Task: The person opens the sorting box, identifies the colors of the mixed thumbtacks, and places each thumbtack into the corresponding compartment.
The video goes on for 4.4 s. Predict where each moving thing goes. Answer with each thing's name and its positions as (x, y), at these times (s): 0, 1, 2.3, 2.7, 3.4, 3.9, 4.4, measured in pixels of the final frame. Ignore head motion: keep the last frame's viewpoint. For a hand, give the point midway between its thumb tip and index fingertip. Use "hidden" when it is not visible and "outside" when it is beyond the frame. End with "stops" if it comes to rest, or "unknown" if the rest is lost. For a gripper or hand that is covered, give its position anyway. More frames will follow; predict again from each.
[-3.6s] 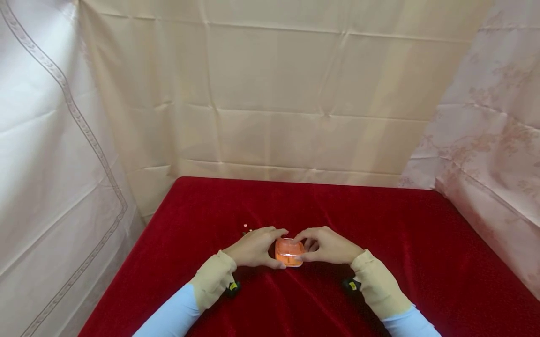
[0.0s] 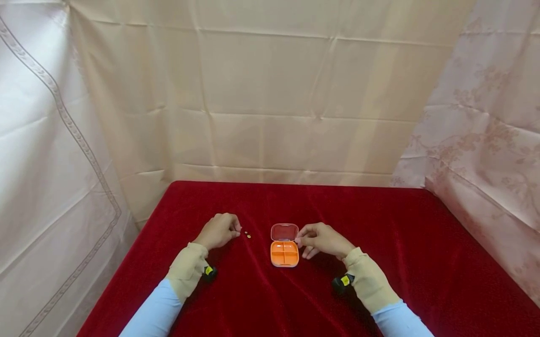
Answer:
yellow thumbtack: (249, 236) (249, 236) (249, 236) (250, 236) (248, 231) (251, 217) (248, 215)
left hand: (240, 233) (240, 232) (249, 233) (251, 236) (248, 232) (251, 219) (247, 217)
right hand: (299, 241) (298, 258) stops

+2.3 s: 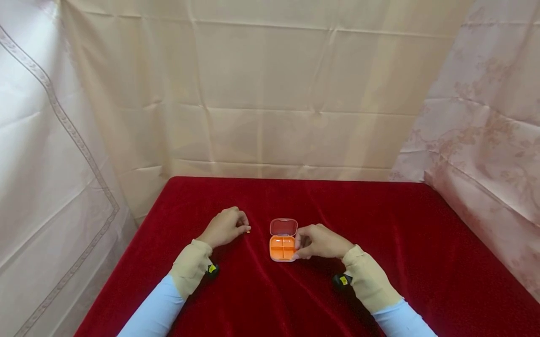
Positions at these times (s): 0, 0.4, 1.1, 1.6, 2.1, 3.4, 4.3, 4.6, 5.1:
yellow thumbtack: (248, 231) (248, 232) (246, 227) (249, 213) (246, 211) (254, 226) (259, 232) stops
left hand: (248, 229) (250, 231) (246, 227) (249, 215) (246, 213) (254, 226) (260, 232) stops

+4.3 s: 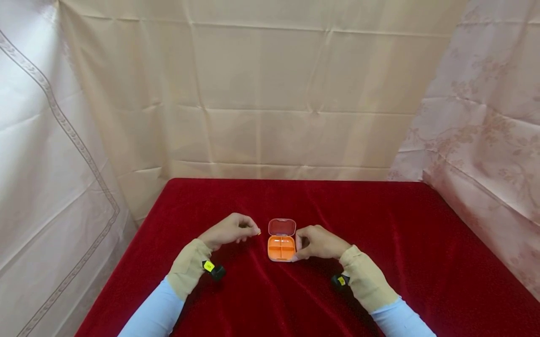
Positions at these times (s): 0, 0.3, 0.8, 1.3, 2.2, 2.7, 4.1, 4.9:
yellow thumbtack: (258, 232) (259, 232) (261, 233) (264, 234) (266, 233) (267, 235) (271, 237) (274, 241)
left hand: (259, 233) (260, 233) (261, 233) (264, 235) (265, 234) (267, 235) (271, 238) (274, 242)

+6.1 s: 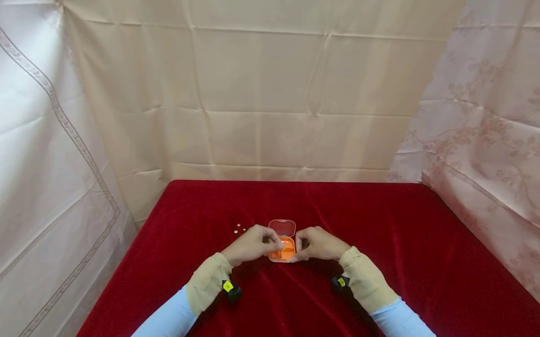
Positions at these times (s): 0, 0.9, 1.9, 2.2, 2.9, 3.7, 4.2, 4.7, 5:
green thumbtack: (235, 231) (235, 231) (235, 231) (235, 231) (235, 231) (236, 231) (235, 228) (237, 220) (236, 207)
left hand: (282, 248) (285, 249) (286, 255) (286, 256) (278, 246) (236, 230) (233, 230) (237, 223) (236, 210)

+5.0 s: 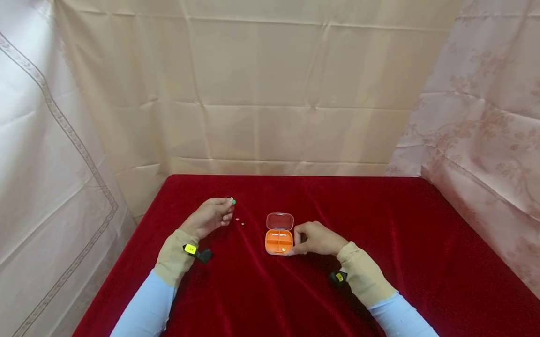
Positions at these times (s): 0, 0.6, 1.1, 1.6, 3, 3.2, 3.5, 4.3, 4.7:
green thumbtack: (234, 202) (236, 203) (243, 210) (246, 214) (253, 222) (254, 222) (255, 224) (259, 226) (261, 227)
left hand: (234, 205) (236, 206) (243, 212) (246, 215) (253, 223) (254, 224) (255, 225) (259, 227) (260, 228)

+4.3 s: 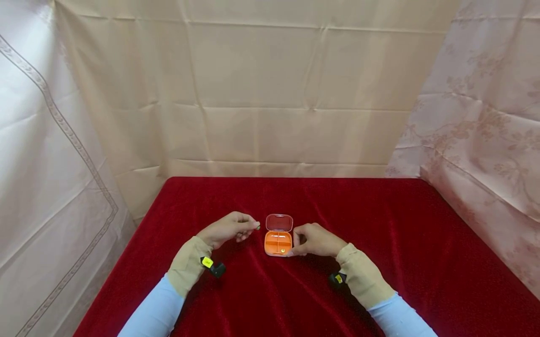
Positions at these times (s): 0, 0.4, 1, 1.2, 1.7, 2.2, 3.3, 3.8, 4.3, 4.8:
green thumbtack: (258, 227) (260, 228) (262, 230) (263, 231) (266, 233) (267, 234) (270, 236) (271, 238) (272, 242) (273, 247)
left hand: (258, 228) (259, 229) (261, 231) (262, 232) (265, 235) (267, 236) (270, 237) (272, 238) (273, 241) (274, 244)

